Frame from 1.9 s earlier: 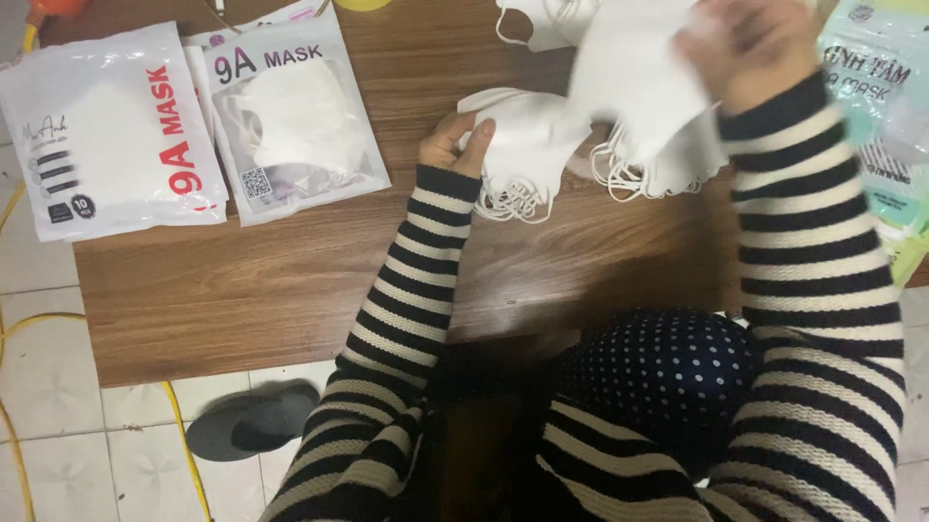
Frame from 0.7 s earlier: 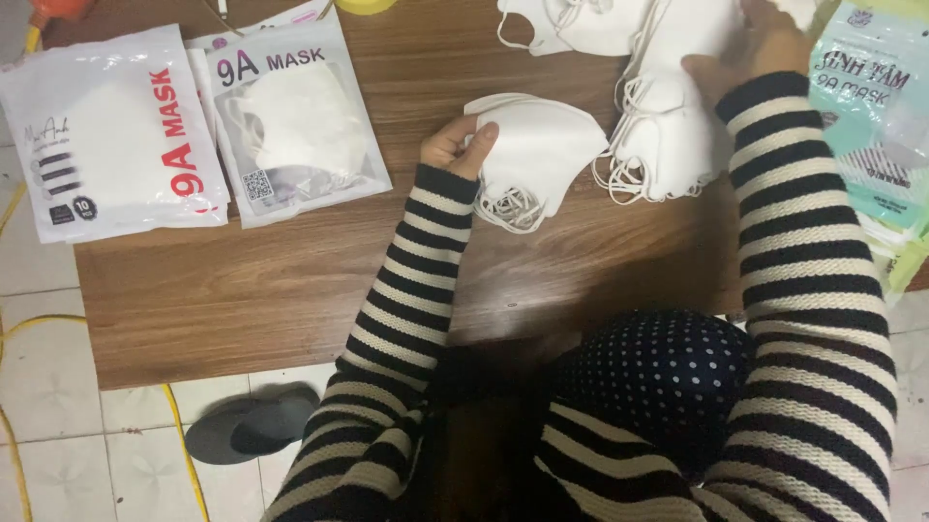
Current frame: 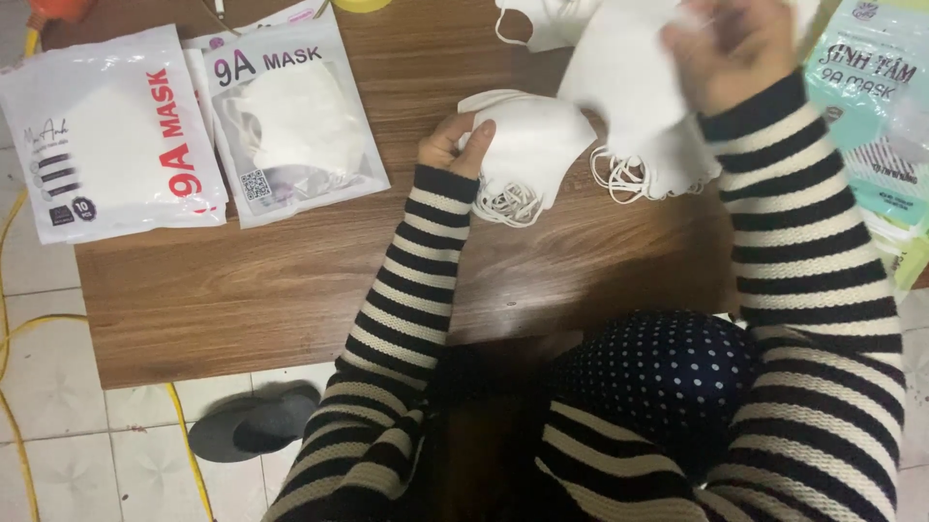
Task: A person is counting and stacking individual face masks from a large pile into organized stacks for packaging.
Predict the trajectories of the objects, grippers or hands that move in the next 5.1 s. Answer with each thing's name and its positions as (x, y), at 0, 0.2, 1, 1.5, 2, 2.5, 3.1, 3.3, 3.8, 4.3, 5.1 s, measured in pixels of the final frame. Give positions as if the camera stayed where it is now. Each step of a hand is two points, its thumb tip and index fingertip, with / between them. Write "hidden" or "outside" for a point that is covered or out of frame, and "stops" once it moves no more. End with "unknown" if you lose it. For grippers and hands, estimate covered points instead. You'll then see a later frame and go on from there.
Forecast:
pile of white masks: (656, 157) (656, 157) (656, 157) (669, 137) (663, 142) (680, 63) (681, 61) (683, 59) (682, 68) (693, 64) (732, 57)
white face mask: (627, 73) (558, 144) (538, 159) (535, 150) hidden hidden hidden hidden hidden hidden hidden
left hand: (491, 125)/(496, 117) (491, 123)/(497, 114) (499, 133)/(501, 121) (492, 127)/(495, 117) (492, 127)/(495, 119) (496, 128)/(499, 118) (500, 133)/(504, 127) (500, 133)/(503, 126) (499, 136)/(503, 130) (482, 122)/(481, 105) (488, 125)/(491, 112)
right hand: (641, 47)/(652, 38) (569, 105)/(576, 101) (551, 114)/(560, 105) (679, 115)/(718, 78) (668, 130)/(705, 76) (717, 18)/outside (728, 20)/outside (739, 20)/outside (728, 21)/(760, 15) (757, 25)/(755, 15) (727, 3)/outside

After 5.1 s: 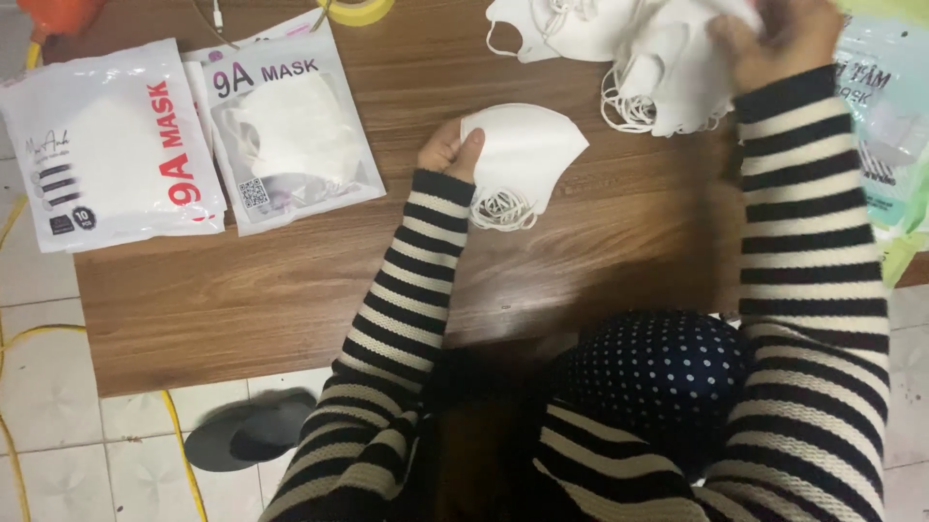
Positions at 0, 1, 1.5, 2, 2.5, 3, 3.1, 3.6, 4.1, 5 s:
stack of white masks: (521, 158) (383, 138) (450, 127) (513, 154) (515, 152) (523, 167) (524, 171) (530, 158) (528, 158) (521, 168)
small bundle of white masks: hidden (507, 163) (589, 117) (665, 88) (679, 86) (717, 81) stops
white face mask: hidden hidden hidden hidden (630, 95) (532, 162) (534, 168) (534, 156) (532, 156) hidden
left hand: (481, 130)/(484, 118) (450, 150)/(404, 105) (448, 116)/(437, 105) (475, 128)/(476, 114) (481, 129)/(482, 114) (497, 143)/(504, 126) (501, 147)/(506, 125) (492, 137)/(493, 119) (488, 137)/(489, 120) (495, 143)/(501, 123)
right hand: (708, 13)/outside (540, 113)/(548, 92) (593, 130)/(619, 71) (679, 83)/(706, 32) (662, 55)/(678, 56) (540, 129)/(551, 123) (537, 131)/(548, 126) (669, 99)/(707, 55) (656, 100)/(713, 62) (553, 141)/(566, 136)

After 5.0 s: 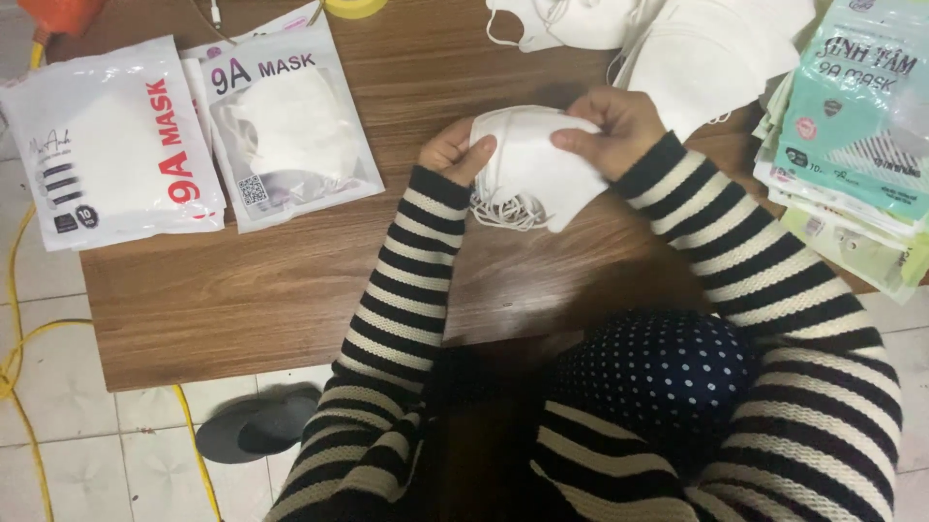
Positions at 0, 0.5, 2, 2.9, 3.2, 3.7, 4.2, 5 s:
stack of white masks: (520, 165) (525, 169) (531, 146) (539, 152) (537, 151) (532, 149) (526, 146) (518, 145)
white face mask: (552, 165) (536, 171) (537, 144) hidden hidden hidden hidden hidden
white face mask: hidden hidden (686, 80) (545, 151) (543, 150) hidden hidden hidden
white face mask: hidden hidden hidden hidden hidden (671, 83) (659, 129) (604, 192)
left hand: (492, 139)/(499, 119) (500, 148)/(508, 126) (497, 144)/(504, 124) (501, 135)/(496, 159) (499, 132)/(479, 164) (496, 133)/(499, 144) (494, 131)/(493, 123) (494, 130)/(493, 156)
right hand: (553, 137)/(567, 131) (537, 145)/(555, 124) (722, 40)/(731, 49) (632, 78)/(636, 71) (697, 80)/(725, 45) (708, 66)/(721, 37) (663, 103)/(708, 80) (605, 138)/(599, 131)

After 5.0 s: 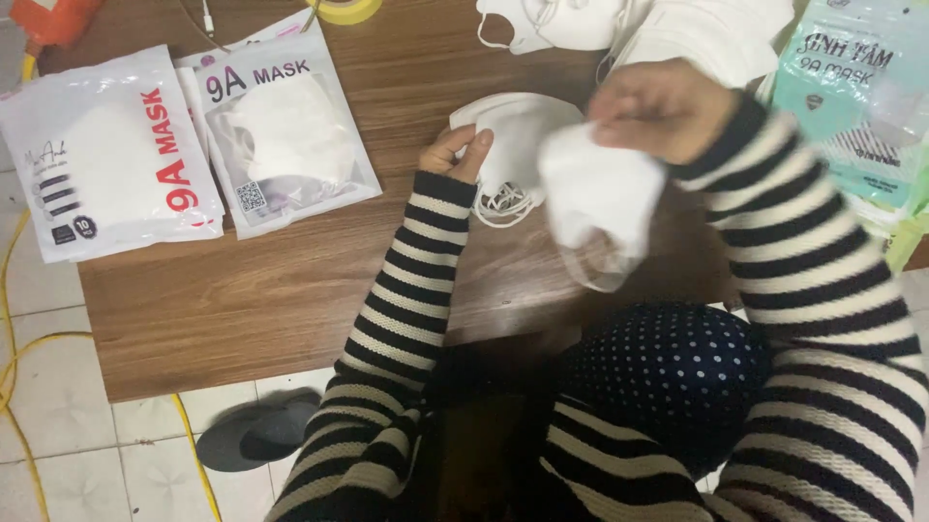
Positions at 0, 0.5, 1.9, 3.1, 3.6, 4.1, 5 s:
stack of white masks: (512, 148) (514, 159) (524, 156) (532, 170) (539, 168) (536, 164) (526, 160)
white face mask: (598, 191) (531, 162) (531, 159) hidden hidden hidden hidden
white face mask: hidden hidden (651, 95) (546, 176) (547, 174) (544, 170) hidden
left hand: (489, 134)/(489, 159) (483, 132)/(486, 167) (488, 135)/(478, 163) (507, 150)/(511, 164) (506, 149)/(511, 165) (502, 144)/(497, 173) (496, 139)/(505, 144)
right hand: (598, 139)/(592, 132) (534, 123)/(534, 119) (693, 64)/(697, 55) (547, 136)/(549, 130) (586, 97)/(586, 97) (669, 80)/(701, 31) (684, 46)/(691, 43)

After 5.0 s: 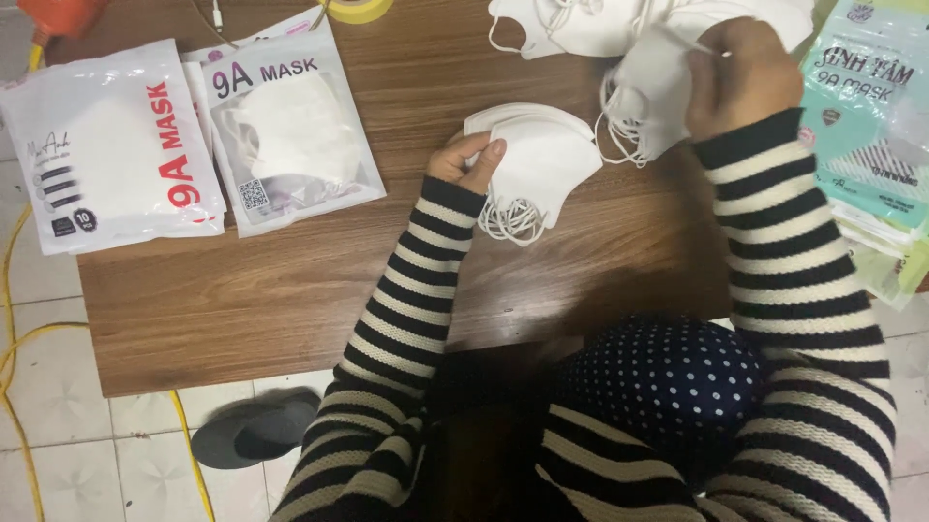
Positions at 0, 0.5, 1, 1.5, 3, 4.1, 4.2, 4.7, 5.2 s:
stack of white masks: (534, 164) (524, 172) (536, 175) (537, 175) (543, 170) (534, 178) (535, 178) (545, 182) (553, 180)
white face mask: (656, 90) (571, 175) (551, 184) (549, 184) (552, 178) hidden hidden hidden hidden
white face mask: hidden hidden hidden hidden (662, 89) (561, 186) stops
left hand: (504, 142)/(513, 147) (505, 149)/(515, 138) (510, 154)/(519, 141) (515, 156)/(518, 142) (513, 152)/(516, 141) (512, 151)/(519, 141) (513, 152)/(522, 143) (526, 159)/(534, 144) (522, 160)/(529, 148)
right hand: (699, 53)/(707, 50) (573, 137)/(582, 134) (549, 147)/(560, 141) (548, 134)/(562, 126) (691, 79)/(711, 60) (553, 164)/(564, 155) (552, 164)/(563, 156) (546, 162)/(556, 156) (670, 74)/(711, 49)

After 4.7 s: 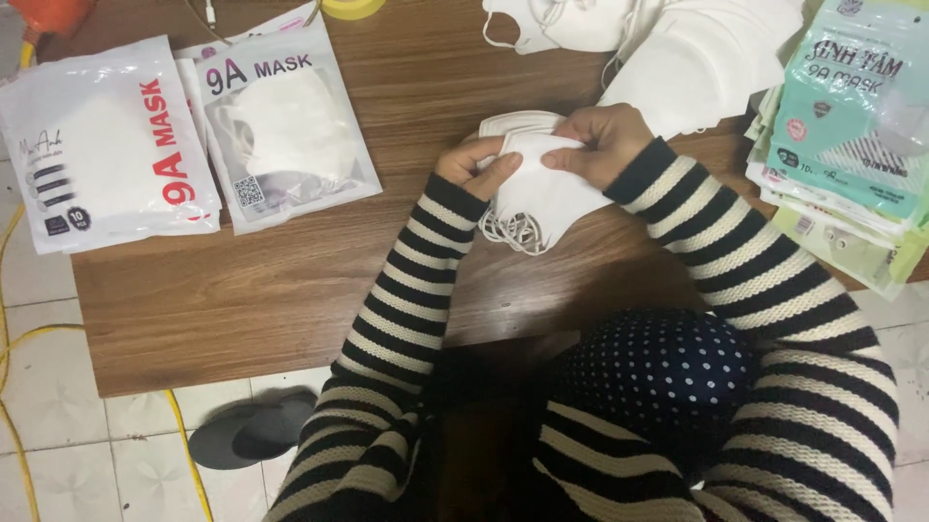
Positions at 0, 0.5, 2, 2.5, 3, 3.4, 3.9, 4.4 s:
stack of white masks: (540, 177) (548, 175) (531, 176) (390, 147) (431, 151) (521, 158) (521, 156) (500, 158)
small bundle of white masks: hidden hidden hidden (509, 161) (562, 137) (651, 98) (665, 93) (665, 93)
white face mask: hidden (652, 88) (543, 181) hidden hidden hidden hidden hidden
white face mask: hidden hidden hidden hidden hidden hidden (666, 95) (567, 159)
left hand: (520, 155)/(528, 140) (517, 156)/(524, 143) (506, 152)/(517, 132) (370, 139)/(415, 112) (459, 146)/(467, 136) (474, 128)/(481, 113) stops
right hand: (540, 157)/(550, 151) (663, 69)/(703, 44) (553, 132)/(558, 131) (528, 153)/(543, 94) (584, 136)/(609, 82) (683, 101)/(728, 46) (689, 82)/(711, 74) (577, 111)/(589, 104)

